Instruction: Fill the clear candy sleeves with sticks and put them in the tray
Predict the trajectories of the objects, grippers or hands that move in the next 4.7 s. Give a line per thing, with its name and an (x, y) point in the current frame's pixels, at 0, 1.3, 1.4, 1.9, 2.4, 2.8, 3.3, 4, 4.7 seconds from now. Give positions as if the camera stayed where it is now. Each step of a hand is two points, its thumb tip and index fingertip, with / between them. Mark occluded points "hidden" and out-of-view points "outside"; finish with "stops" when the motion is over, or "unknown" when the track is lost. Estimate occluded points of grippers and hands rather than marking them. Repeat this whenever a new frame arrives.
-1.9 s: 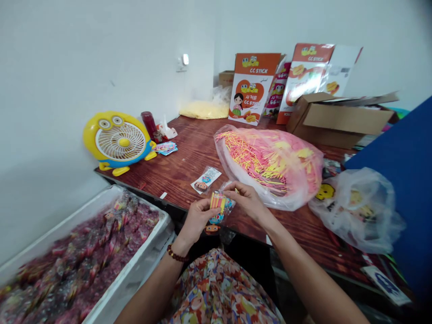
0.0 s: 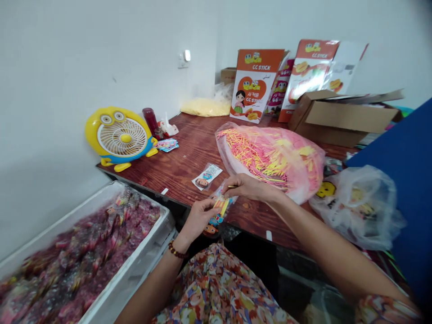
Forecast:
clear sleeve of pink and yellow sticks: (216, 214) (211, 200) (215, 198) hidden hidden hidden hidden hidden hidden
stack of filled candy sleeves: (227, 203) (227, 203) (227, 203) (227, 200) (227, 197) (229, 192) (224, 198) (223, 196) (215, 191)
left hand: (223, 209)/(223, 209) (218, 198)/(217, 196) (222, 194)/(220, 194) unknown
right hand: (223, 197)/(224, 200) (276, 169)/(274, 171) (276, 173)/(275, 174) (240, 196)/(236, 194) (237, 194)/(240, 189) (232, 194)/(233, 186) (224, 203)/(227, 191) (225, 205)/(223, 193) (217, 200)/(213, 187)

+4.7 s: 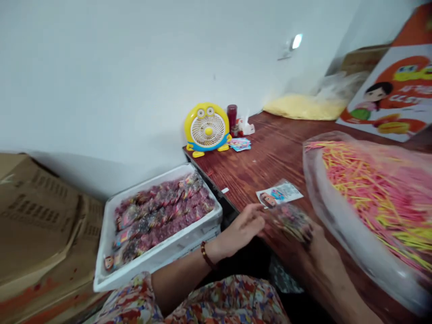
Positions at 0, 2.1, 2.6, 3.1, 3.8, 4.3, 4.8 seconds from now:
stack of filled candy sleeves: (290, 223) (188, 180) (187, 178) hidden hidden hidden hidden
clear cartoon candy sleeve: hidden hidden hidden hidden (274, 196) (312, 199) (327, 219)
left hand: (271, 224)/(272, 211) (192, 172)/(188, 175) (189, 176)/(187, 177) unknown
right hand: (288, 235)/(288, 216) (222, 190)/(218, 185) (221, 191)/(218, 185) (257, 200)/(260, 192) (303, 224)/(295, 214) (349, 200)/(343, 192) (355, 220)/(355, 227)

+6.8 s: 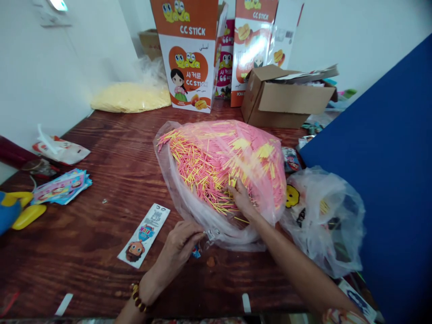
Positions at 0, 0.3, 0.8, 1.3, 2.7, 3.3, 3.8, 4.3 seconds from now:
clear cartoon candy sleeve: (198, 246) (198, 244) (196, 245) (195, 246) (200, 226) (205, 217) (200, 220) (192, 243)
bunch of yellow candy sticks: (232, 183) (229, 185) (231, 188) (236, 182) (222, 191) (213, 201) (209, 210) (200, 236)
left hand: (202, 235)/(204, 241) (202, 235)/(205, 239) (198, 235)/(202, 237) (199, 236)/(203, 238) (204, 209)/(207, 214) (208, 203)/(209, 203) (196, 197)/(202, 197) (195, 221)/(199, 221)
right hand: (228, 186)/(229, 185) (226, 187)/(230, 189) (235, 193)/(232, 195) (233, 185)/(234, 186) (216, 190)/(211, 188) (210, 187)/(203, 189) (234, 178)/(227, 182) (223, 215)/(226, 222)

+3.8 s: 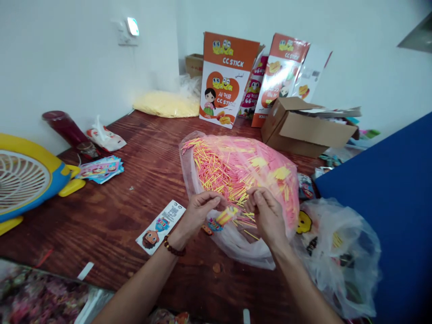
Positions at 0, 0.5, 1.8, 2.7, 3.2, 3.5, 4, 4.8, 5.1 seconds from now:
clear cartoon candy sleeve: (217, 221) (209, 244) (219, 234) (212, 228) (212, 226) (215, 234) stops
bunch of yellow candy sticks: (226, 215) (211, 239) (214, 217) (210, 222) stops
left hand: (221, 199)/(225, 201) (210, 222)/(212, 224) (215, 225)/(212, 224) (203, 227)/(205, 217) (193, 223)/(193, 212) (173, 210)/(170, 202) (171, 210)/(167, 204) (168, 205)/(164, 205) (172, 207)/(165, 206)
right hand: (258, 190)/(251, 192) (237, 223)/(238, 231) (222, 215)/(229, 221) (218, 218)/(222, 225) (224, 203)/(227, 200) (225, 203)/(226, 200) (233, 193)/(235, 199) (238, 195)/(238, 197) (239, 195)/(239, 195)

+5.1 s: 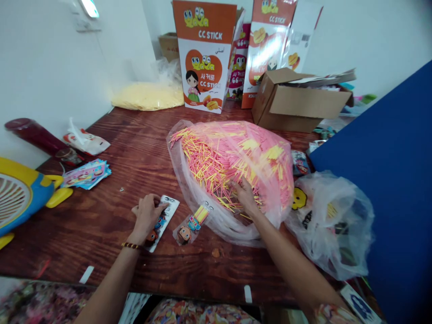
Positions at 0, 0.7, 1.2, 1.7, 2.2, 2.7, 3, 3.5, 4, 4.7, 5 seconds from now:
clear cartoon candy sleeve: (156, 222) (156, 219) (162, 213) (176, 221) (186, 228) (204, 223) (205, 222) (206, 222) (212, 221) stops
left hand: (166, 202)/(160, 201) (156, 197)/(154, 199) (158, 194)/(154, 195) (174, 199)/(170, 199) (189, 204)/(185, 204) (216, 202)/(210, 206) (217, 204)/(213, 210) (217, 203)/(211, 212) (218, 203)/(216, 213) (220, 203)/(218, 212) (221, 204)/(220, 212)

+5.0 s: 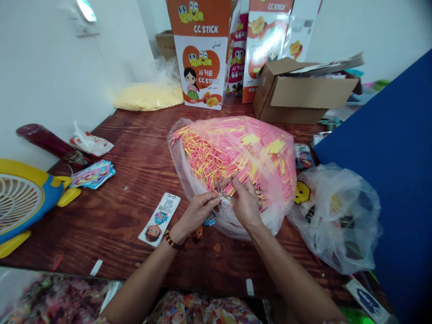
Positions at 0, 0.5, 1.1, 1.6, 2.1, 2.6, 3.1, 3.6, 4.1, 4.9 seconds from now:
clear cartoon candy sleeve: (210, 217) (212, 213) (217, 202) (215, 199) (210, 198) (207, 204) (206, 206) (207, 209) stops
bunch of pink candy sticks: (227, 189) (221, 191) (222, 191) (218, 189) (213, 189) (209, 195) (208, 196) (210, 199) (209, 198) (212, 203)
left hand: (220, 199)/(220, 207) (220, 197)/(221, 203) (222, 187)/(224, 187) (214, 185)/(217, 182) (219, 198)/(212, 203) (214, 204)/(211, 208) (211, 204)/(210, 207) (212, 206)/(211, 210) (211, 206)/(208, 212) (213, 210)/(210, 214)
right hand: (234, 177)/(228, 180) (226, 185)/(221, 182) (228, 191)/(222, 177) (230, 185)/(232, 189) (222, 191)/(224, 188) (212, 198)/(215, 199) (208, 198)/(213, 200) (219, 186)/(218, 191) (218, 185)/(217, 189) (217, 189)/(222, 196)

